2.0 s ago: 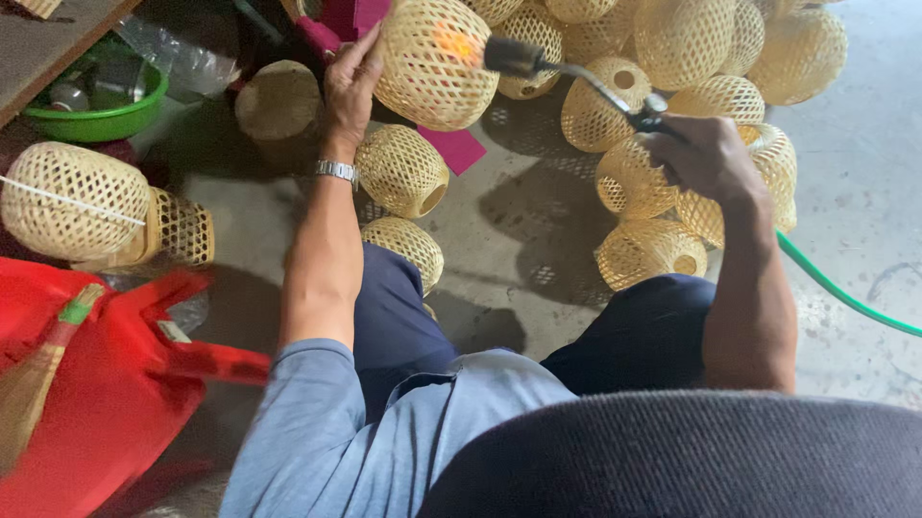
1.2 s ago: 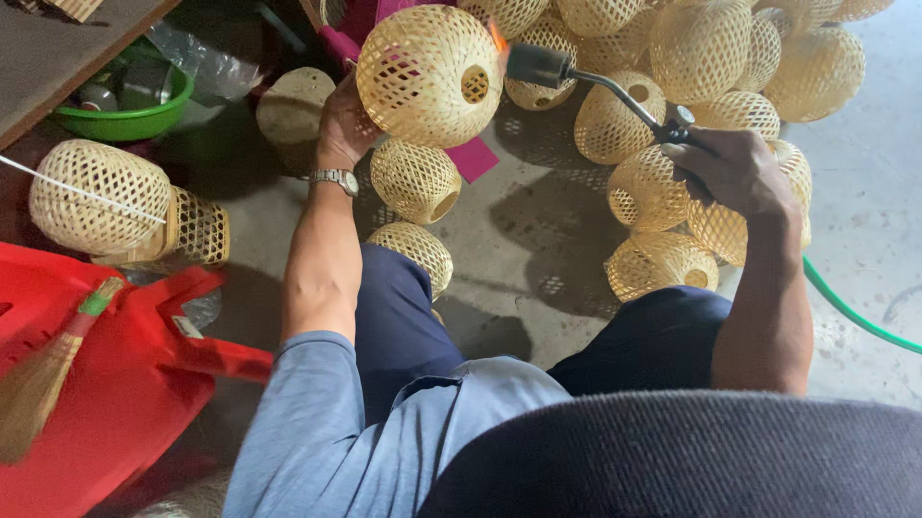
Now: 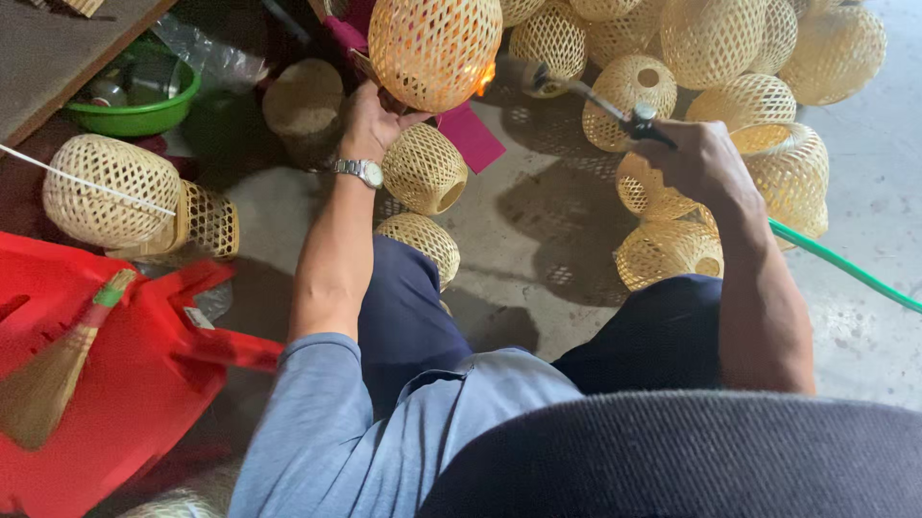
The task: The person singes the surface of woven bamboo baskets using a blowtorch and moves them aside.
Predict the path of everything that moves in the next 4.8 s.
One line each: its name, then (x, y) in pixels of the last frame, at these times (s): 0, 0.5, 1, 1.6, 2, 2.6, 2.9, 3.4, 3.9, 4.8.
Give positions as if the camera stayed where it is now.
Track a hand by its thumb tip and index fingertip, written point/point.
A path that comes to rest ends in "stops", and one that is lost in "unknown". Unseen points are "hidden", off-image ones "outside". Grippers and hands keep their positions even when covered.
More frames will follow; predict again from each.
gas blowtorch: (608, 107) (622, 95) (625, 98) (608, 100) (602, 113) (660, 79) (643, 92) (653, 84) (718, 50) (681, 63)
woven bamboo basket: (435, 46) (430, 57) (422, 74) (417, 46) (417, 50) (332, 78) (300, 89) (307, 62) (525, 64) (590, 126)
left hand: (377, 76)/(396, 69) (355, 59)/(372, 48) (339, 54)/(360, 47) (340, 55)/(367, 38) (360, 45)/(368, 65) unknown
right hand: (640, 147)/(641, 132) (656, 139)/(659, 145) (662, 138)/(660, 134) (653, 146)/(651, 139) (642, 153)/(641, 142) (693, 133)/(691, 124) (682, 143)/(682, 143) (686, 141)/(684, 135) (695, 111)/(705, 126) (655, 130)/(692, 107)

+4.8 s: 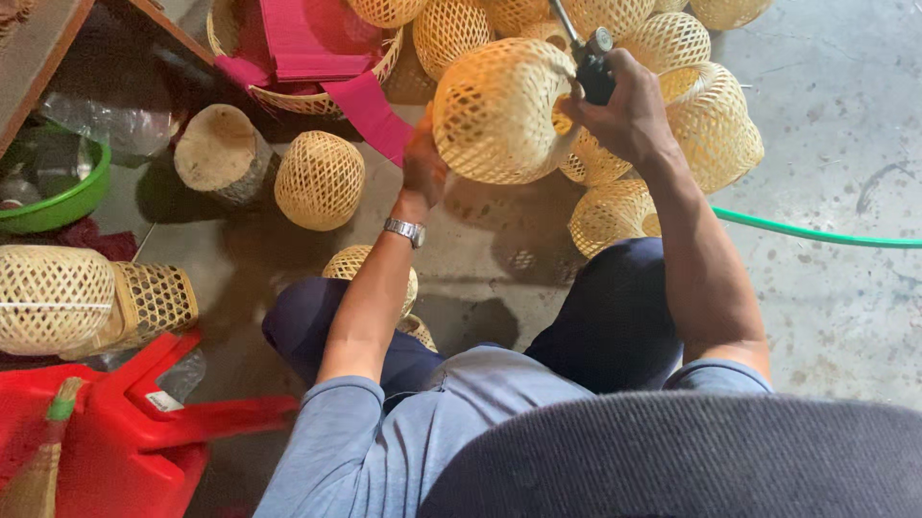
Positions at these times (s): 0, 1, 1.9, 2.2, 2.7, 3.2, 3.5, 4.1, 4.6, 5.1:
gas blowtorch: (572, 32) (541, 80) (509, 73) (503, 77) (497, 80) (483, 100) (483, 104) (516, 88) (531, 94) (538, 96)
woven bamboo basket: (504, 111) (380, 54) (334, 57) (331, 60) (337, 63) (334, 57) (329, 56) (305, 64) (327, 100) (346, 127)
left hand: (425, 114)/(440, 99) (392, 110)/(379, 94) (347, 96)/(314, 85) (330, 83)/(323, 91) (297, 85)/(310, 84) (282, 95)/(314, 89) (284, 100)/(319, 91) (267, 90)/(301, 72) (252, 101)/(278, 83) (268, 81)/(280, 104)
right hand: (563, 104)/(594, 72) (587, 118)/(598, 116) (542, 129)/(562, 121) (533, 130)/(553, 122) (532, 128)/(548, 118) (527, 137)/(541, 123) (528, 138)/(541, 124) (566, 122)/(573, 128) (578, 124)/(593, 143) (589, 128)/(599, 140)

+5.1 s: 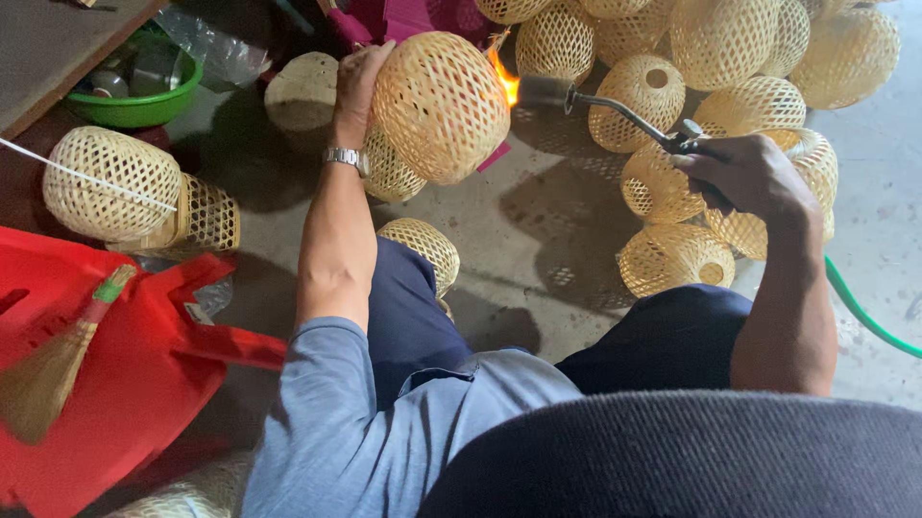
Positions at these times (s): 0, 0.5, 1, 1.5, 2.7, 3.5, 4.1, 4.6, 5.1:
gas blowtorch: (638, 119) (627, 118) (624, 116) (620, 95) (618, 101) (638, 93) (623, 111) (607, 118) (631, 102)
woven bamboo basket: (439, 107) (452, 97) (454, 73) (465, 56) (441, 34) (444, 57) (435, 58) (423, 46) (432, 75)
left hand: (383, 46)/(386, 71) (440, 59)/(423, 70) (417, 51)/(414, 55) (400, 52)/(416, 60) (395, 76)/(422, 71) (371, 54)/(395, 48) (357, 35)/(373, 44) (346, 33)/(362, 29) (360, 50)/(383, 54)
right hand: (681, 161)/(686, 176) (664, 155)/(672, 170) (654, 157)/(659, 148) (644, 146)/(666, 140) (641, 151)/(660, 144) (668, 145)/(675, 144) (660, 154)/(667, 149) (644, 159)/(652, 149) (670, 147)/(674, 134)

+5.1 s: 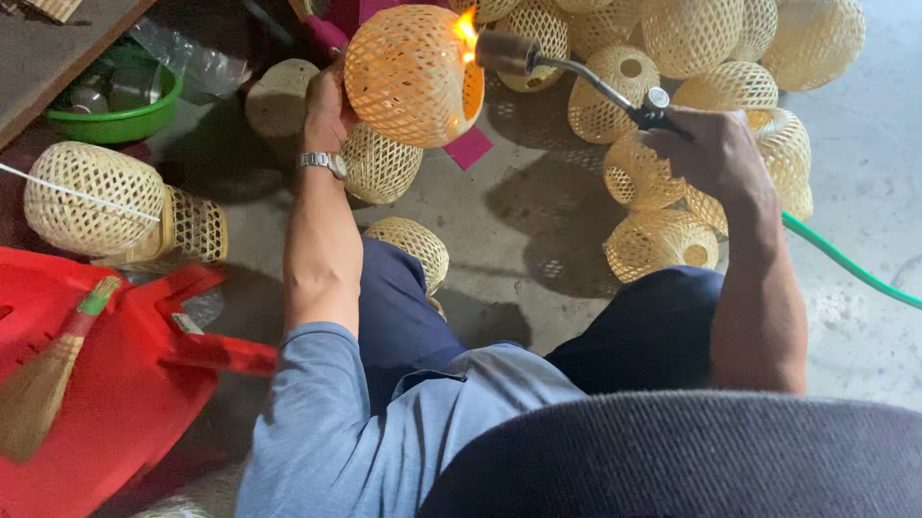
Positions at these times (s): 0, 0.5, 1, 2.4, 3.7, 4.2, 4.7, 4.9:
gas blowtorch: (611, 94) (613, 94) (607, 84) (719, 45) (598, 91) (593, 95) (628, 77) (616, 89)
woven bamboo basket: (413, 76) (418, 42) (445, 54) (532, 152) stops
woven bamboo basket: (380, 160) (380, 160) (380, 160) (381, 138) (446, 53) (447, 46) (451, 50) (455, 56)
left hand: (341, 55)/(364, 58) (352, 52)/(375, 51) (419, 60)/(412, 85) (365, 129)/(341, 130) (424, 77)/(413, 77) (438, 82)/(421, 75) (434, 87)/(419, 69) (437, 93)/(422, 78)
right hand: (651, 136)/(655, 124) (644, 143)/(648, 134) (635, 134)/(648, 125) (739, 121)/(742, 121) (625, 140)/(640, 135) (630, 135)/(640, 128) (645, 128)/(659, 123) (649, 135)/(660, 129)

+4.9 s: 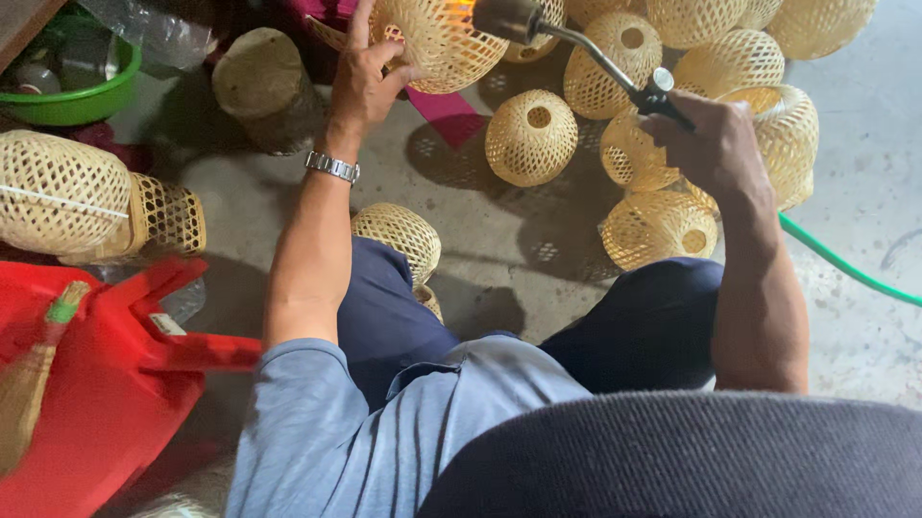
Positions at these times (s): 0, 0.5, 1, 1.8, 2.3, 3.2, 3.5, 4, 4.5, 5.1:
gas blowtorch: (615, 70) (644, 69) (649, 64) (642, 57) (633, 49) (604, 56) (615, 54) (613, 75) (622, 59) (606, 92)
woven bamboo basket: (439, 32) (438, 38) (415, 33) outside outside outside outside (419, 5) (404, 29) (396, 24)
left hand: (422, 73)/(404, 56) (392, 74)/(381, 59) (333, 51)/(343, 39) (347, 28)/(381, 22) (352, 35)/(378, 31) (403, 41)/(396, 44) (404, 39)/(392, 38) (356, 37)/(360, 41) (320, 49)/(340, 43) (313, 48)/(334, 38)
right hand: (650, 121)/(661, 114) (673, 120)/(681, 113) (682, 119)/(685, 125) (666, 118)/(671, 116) (655, 111)/(660, 95) (630, 120)/(642, 101) (638, 115)/(653, 107) (647, 123)/(654, 108) (650, 113)/(658, 100) (649, 133)/(654, 126)

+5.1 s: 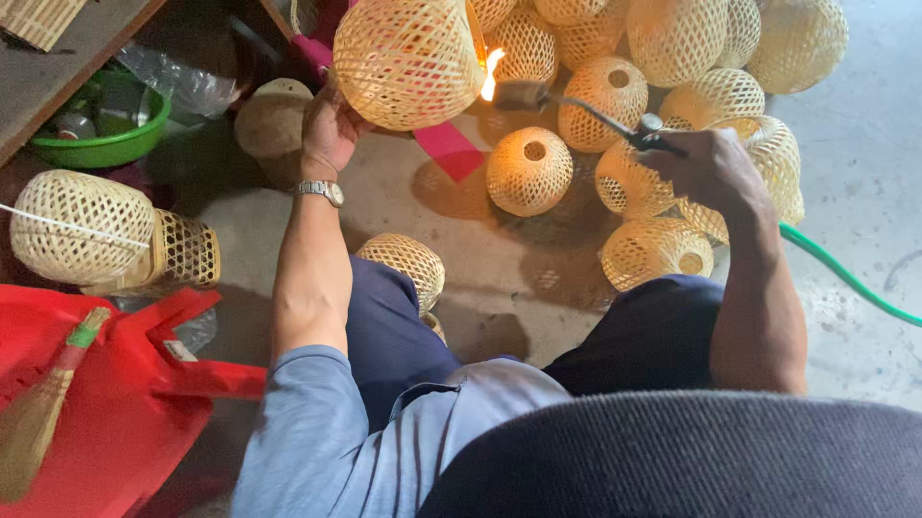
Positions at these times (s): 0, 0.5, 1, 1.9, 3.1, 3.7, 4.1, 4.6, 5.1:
gas blowtorch: (605, 118) (624, 88) (649, 60) (628, 68) (686, 114) (662, 76) (674, 60) (582, 103) (564, 121)
woven bamboo basket: (409, 60) (425, 83) (443, 77) (558, 148) (551, 235) (552, 236) (522, 233) (397, 64) (402, 68)
left hand: (333, 83)/(352, 73) (346, 86)/(360, 85) (366, 91)/(389, 83) (499, 125)/(529, 140) (545, 292)/(541, 280) (533, 255)/(529, 264) (516, 237)/(515, 240) (403, 83)/(405, 85) (341, 78)/(358, 58)
right hand: (647, 154)/(651, 148) (655, 140)/(658, 134) (660, 128)/(667, 131) (638, 131)/(666, 126) (677, 133)/(692, 104) (671, 132)/(695, 126) (681, 129)/(698, 120) (610, 150)/(626, 141) (593, 162)/(612, 152)

